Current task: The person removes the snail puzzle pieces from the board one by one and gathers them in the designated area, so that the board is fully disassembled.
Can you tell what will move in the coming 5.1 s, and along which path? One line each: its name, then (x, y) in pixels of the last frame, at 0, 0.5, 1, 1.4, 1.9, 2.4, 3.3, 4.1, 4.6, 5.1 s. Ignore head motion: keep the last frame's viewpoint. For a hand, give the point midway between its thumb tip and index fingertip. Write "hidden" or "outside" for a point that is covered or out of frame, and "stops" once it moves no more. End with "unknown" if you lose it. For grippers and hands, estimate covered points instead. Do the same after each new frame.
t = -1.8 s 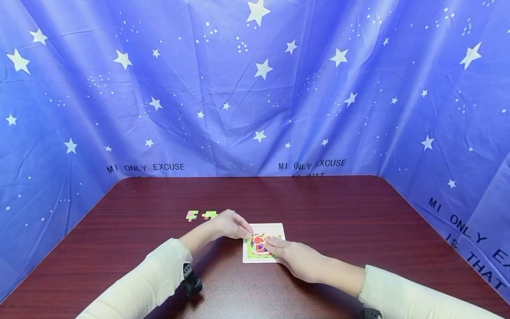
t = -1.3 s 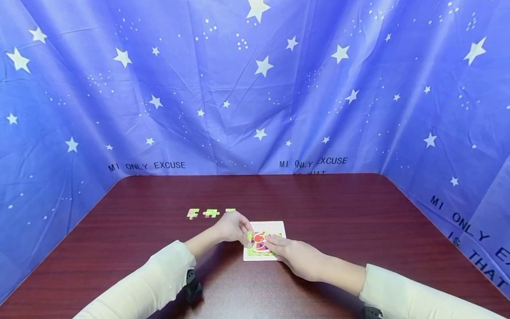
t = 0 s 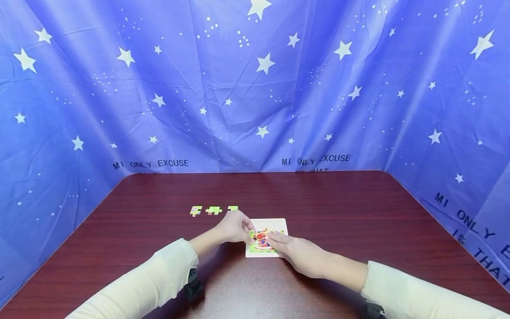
green and red jigsaw edge piece: (257, 236) (257, 235) (256, 231) (252, 226) (238, 224) (216, 222) (188, 223) (193, 221) stops
left hand: (257, 242) (258, 240) (256, 236) (251, 230) (236, 226) (215, 221) (186, 223) stops

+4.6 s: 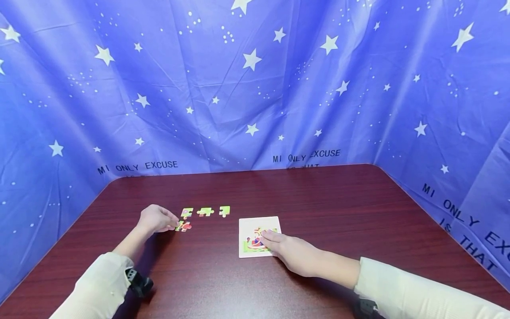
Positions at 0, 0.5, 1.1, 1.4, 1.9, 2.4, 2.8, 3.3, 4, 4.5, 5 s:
left hand: (180, 226) (179, 227) (179, 220) (197, 220) (238, 227) (261, 232) (258, 234) (259, 235) (260, 235) (263, 232) (263, 231)

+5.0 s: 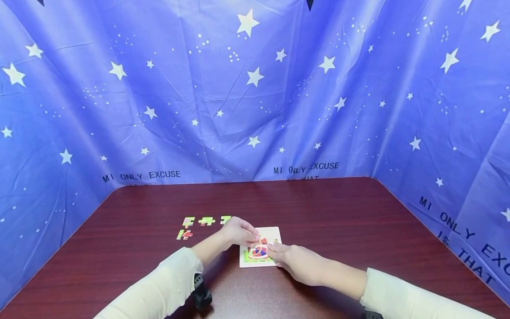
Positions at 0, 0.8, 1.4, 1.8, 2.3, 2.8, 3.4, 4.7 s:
multicolored jigsaw center piece: (261, 240) (239, 236) (214, 229) (204, 234) stops
left hand: (263, 239) (239, 232) (215, 224) (206, 229) (205, 230) (203, 230) (210, 229) (261, 255)

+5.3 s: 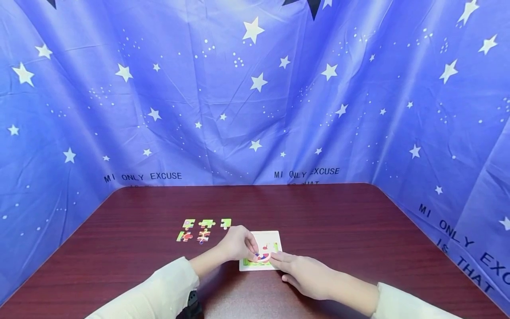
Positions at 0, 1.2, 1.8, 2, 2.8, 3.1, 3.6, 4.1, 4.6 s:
green, white and red jigsaw edge piece: (271, 247) (271, 246) (271, 246) (271, 245) (271, 245) (265, 241) (245, 237) (227, 234) (220, 235)
left hand: (260, 258) (270, 246) (272, 245) (272, 244) (272, 243) (265, 240) (245, 233) (226, 231) (220, 233)
right hand: (280, 272) (278, 270) (278, 270) (278, 270) (278, 269) (278, 269) (276, 269) (276, 267) (272, 265)

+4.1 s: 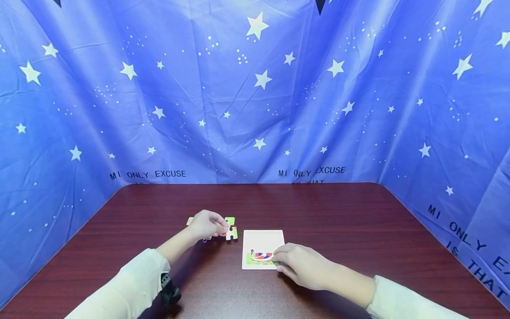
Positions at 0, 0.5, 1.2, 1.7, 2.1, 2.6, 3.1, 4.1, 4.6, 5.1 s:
left hand: (229, 230) (223, 232) (228, 231) (227, 232) (228, 231) (228, 234) (227, 233) (253, 254) (256, 253) (257, 251)

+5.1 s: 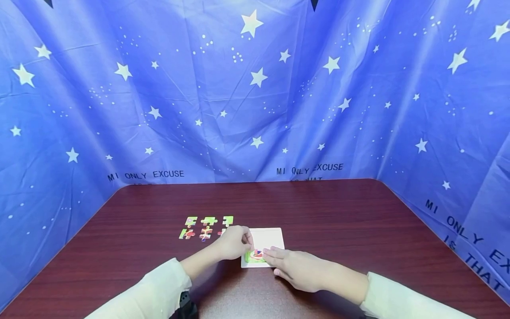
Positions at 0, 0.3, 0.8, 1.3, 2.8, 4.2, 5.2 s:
green jigsaw corner piece: (251, 256) (251, 256) (250, 251) (237, 248) (180, 248) stops
left hand: (255, 250) (256, 251) (253, 251) (237, 247) (178, 249) (177, 249) (238, 245)

